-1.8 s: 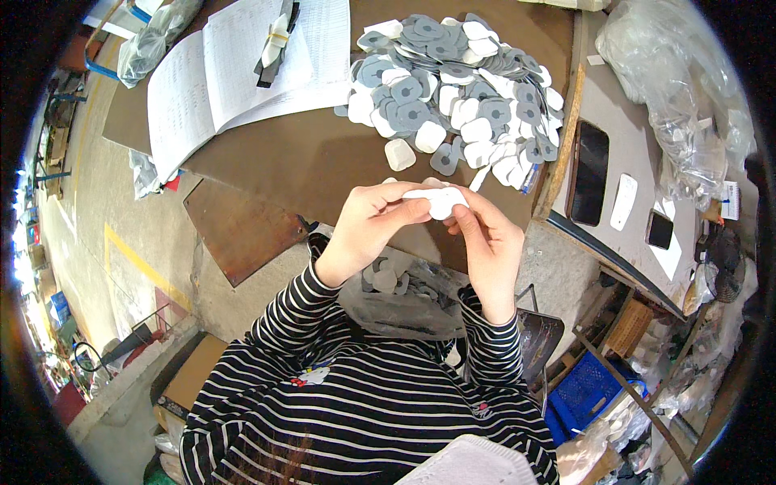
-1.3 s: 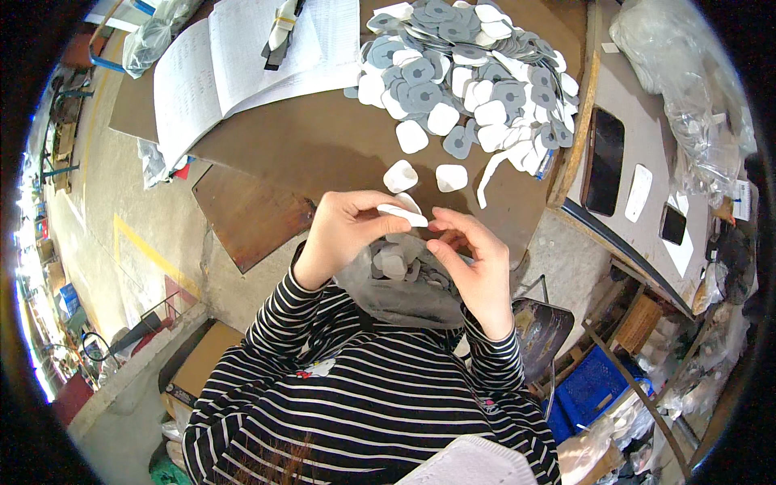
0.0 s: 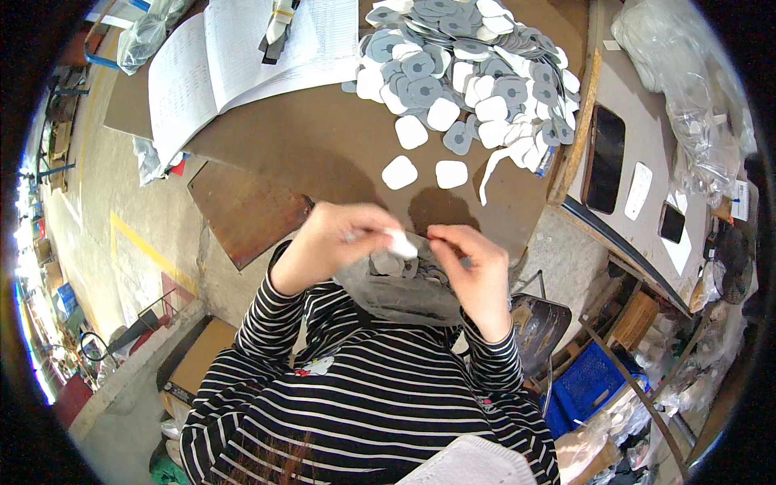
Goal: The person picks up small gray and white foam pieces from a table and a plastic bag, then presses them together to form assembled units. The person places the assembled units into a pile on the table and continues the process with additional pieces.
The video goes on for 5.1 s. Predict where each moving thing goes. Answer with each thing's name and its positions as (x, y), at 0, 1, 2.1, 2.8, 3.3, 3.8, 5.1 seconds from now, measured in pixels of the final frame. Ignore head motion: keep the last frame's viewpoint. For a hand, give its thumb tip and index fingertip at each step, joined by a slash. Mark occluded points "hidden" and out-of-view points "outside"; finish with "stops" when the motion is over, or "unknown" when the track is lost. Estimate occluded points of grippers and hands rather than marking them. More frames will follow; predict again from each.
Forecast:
bunch of gray and white foam pieces: hidden hidden (406, 93) (404, 171) (395, 166) (419, 198) (429, 182)
left hand: (387, 242)/(398, 226) (381, 277)/(393, 248) (408, 87)/(420, 73) (411, 158)/(422, 157) (397, 155)/(408, 141) (427, 204)/(433, 174) (430, 173)/(431, 147)
right hand: (439, 243)/(436, 229) (418, 269)/(420, 245) (444, 185)/(457, 148) (478, 174)/(487, 150) (447, 233)/(447, 214) (457, 196)/(458, 190) (470, 192)/(471, 160)

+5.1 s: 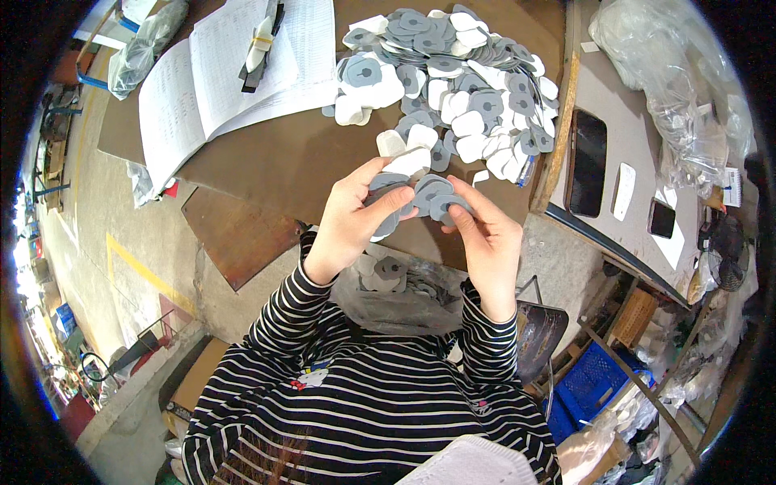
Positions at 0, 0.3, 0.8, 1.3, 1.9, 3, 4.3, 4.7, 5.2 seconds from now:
bunch of gray and white foam pieces: (410, 200) (408, 197) (405, 201) (388, 196) (382, 197) (410, 234) (403, 244) (403, 239) (356, 202)
left hand: (410, 192)/(411, 166) (407, 194)/(404, 169) (409, 205)/(407, 180) (387, 174)/(400, 153) (386, 173)/(397, 156) (405, 226)/(425, 214) (394, 235)/(412, 230) (388, 238)/(406, 226) (363, 178)/(377, 169)
right hand: (451, 208)/(450, 176) (450, 210)/(446, 176) (442, 210)/(446, 190) (459, 200)/(461, 188) (422, 206)/(429, 198) (432, 244)/(452, 246) (426, 259)/(428, 234) (437, 242)/(428, 233) (409, 284)/(410, 273)

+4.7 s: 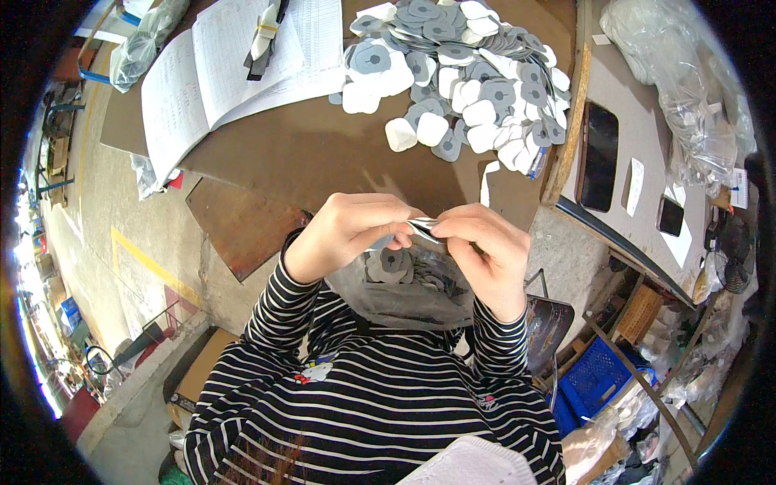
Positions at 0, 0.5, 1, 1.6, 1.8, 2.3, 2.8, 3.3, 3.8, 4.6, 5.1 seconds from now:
bunch of gray and white foam pieces: (412, 230) (364, 191) (415, 183) (437, 193) (440, 190) (427, 220) hidden hidden hidden hidden hidden
white foam piece: (400, 133) (400, 133) (400, 133) (400, 133) (400, 133) (400, 133) (400, 133) (400, 133) (400, 133) (400, 133) (433, 175)
white foam piece: (432, 129) (432, 129) (432, 129) (432, 129) (432, 129) (432, 129) (432, 129) (408, 147) (384, 167) (441, 196) (457, 198)
left hand: (397, 229)/(416, 216) (372, 168)/(386, 158) (417, 180)/(428, 143) (432, 210)/(438, 178) (426, 204)/(429, 178) (435, 237)/(443, 160) (327, 201)/(338, 179) (418, 154)/(431, 112) (411, 178)/(415, 155) (429, 206)/(437, 157) (427, 186)/(434, 158)
right hand: (447, 233)/(438, 224) (418, 276)/(419, 265) (414, 212)/(433, 186) (455, 195)/(458, 188) (472, 191)/(473, 183) (431, 223)/(433, 206) (415, 276)/(410, 261) (429, 170)/(423, 131) (449, 203)/(455, 174) (446, 201)/(449, 181) (456, 200)/(464, 175)

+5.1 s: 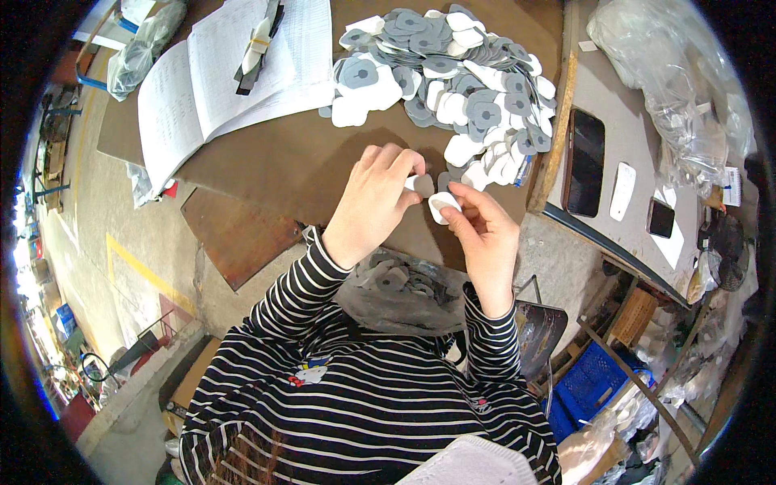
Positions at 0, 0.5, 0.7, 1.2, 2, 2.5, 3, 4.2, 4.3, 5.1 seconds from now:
white foam piece: (444, 207) (392, 273) hidden hidden hidden hidden hidden hidden hidden hidden
bunch of gray and white foam pieces: (364, 82) (364, 82) (365, 82) (371, 105) (418, 176) (412, 200) (410, 202) (371, 213) (375, 216) (377, 229)
left hand: (415, 196)/(421, 169) (355, 146)/(355, 109) (358, 79)/(342, 49) (375, 115)/(367, 89) (420, 177)/(441, 148) (411, 202)/(425, 173) (415, 214)/(419, 175) (382, 230)/(376, 194) (386, 233)/(381, 198) (391, 236)/(390, 213)
right hand: (443, 209)/(451, 185) (397, 281)/(399, 268) (400, 277)/(399, 253) (414, 254)/(415, 229) (433, 192)/(452, 152) (435, 197)/(443, 195) (441, 204)/(445, 195) (407, 251)/(417, 228) (408, 244)/(419, 226) (416, 240)/(419, 226)

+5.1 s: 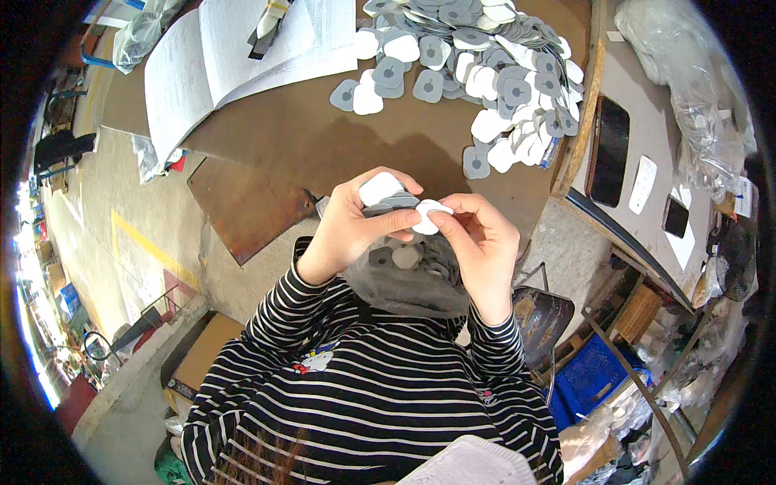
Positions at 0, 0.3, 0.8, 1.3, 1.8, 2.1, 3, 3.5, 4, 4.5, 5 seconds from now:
bunch of gray and white foam pieces: (398, 202) (371, 176) (401, 197) (402, 206) (406, 203) (383, 191) (400, 227) (427, 224) (395, 201) (378, 191) (434, 240)
left hand: (412, 210)/(411, 186) (368, 178)/(385, 143) (403, 199)/(413, 177) (411, 217)/(414, 197) (408, 205)/(415, 187) (396, 197)/(398, 178) (405, 237)/(420, 225) (415, 222)/(437, 205) (395, 203)/(403, 192) (391, 199)/(393, 140) (398, 201)/(391, 130)
right hand: (437, 216)/(441, 202) (436, 240)/(431, 219) (447, 212)/(451, 204) (440, 230)/(446, 209) (459, 211)/(456, 195) (435, 246)/(438, 215) (426, 260)/(428, 246) (453, 223)/(459, 215) (453, 248)/(457, 231) (455, 242)/(456, 231) (439, 242)/(446, 232)

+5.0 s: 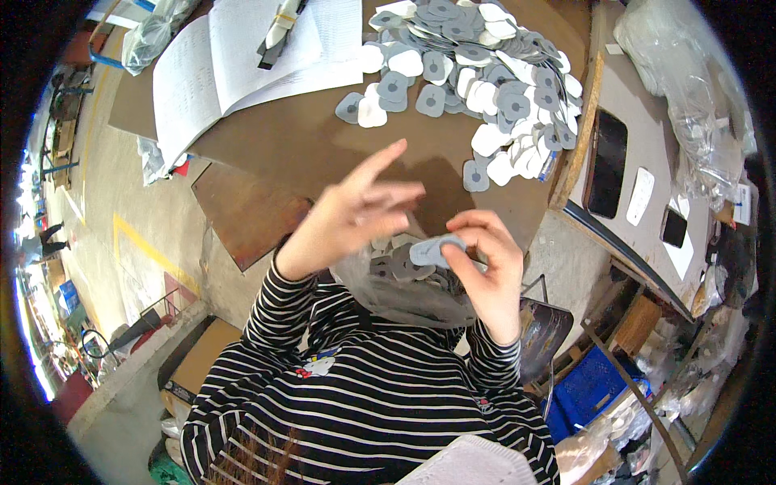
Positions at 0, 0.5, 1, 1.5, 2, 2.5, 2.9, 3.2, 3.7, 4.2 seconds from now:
white foam piece: (371, 112) (364, 122) (423, 251) hidden hidden hidden hidden hidden hidden hidden
gray foam piece: (349, 108) (347, 128) hidden hidden hidden hidden hidden hidden hidden hidden
gray and white foam piece: (393, 90) (393, 90) (393, 90) (423, 163) hidden hidden hidden hidden hidden hidden
bunch of gray foam pieces: hidden hidden hidden hidden hidden hidden hidden hidden (436, 15) (467, 161)
left hand: (400, 213)/(394, 143) (373, 135)/(363, 120) (407, 147)/(403, 104) (408, 163)/(413, 149) (408, 179)/(416, 146) (395, 249)/(409, 232) (387, 195)/(393, 169) (420, 55)/(441, 25) (457, 49)/(461, 39) (429, 199)/(462, 179)
right hand: (439, 253)/(445, 243) (441, 246)/(444, 214) (429, 259)/(430, 238) (431, 212)/(445, 178) (443, 243)/(449, 224) (476, 201)/(481, 194) (465, 228)/(473, 210) (470, 221)/(470, 203) (494, 200)/(490, 186) (504, 156)/(464, 143)

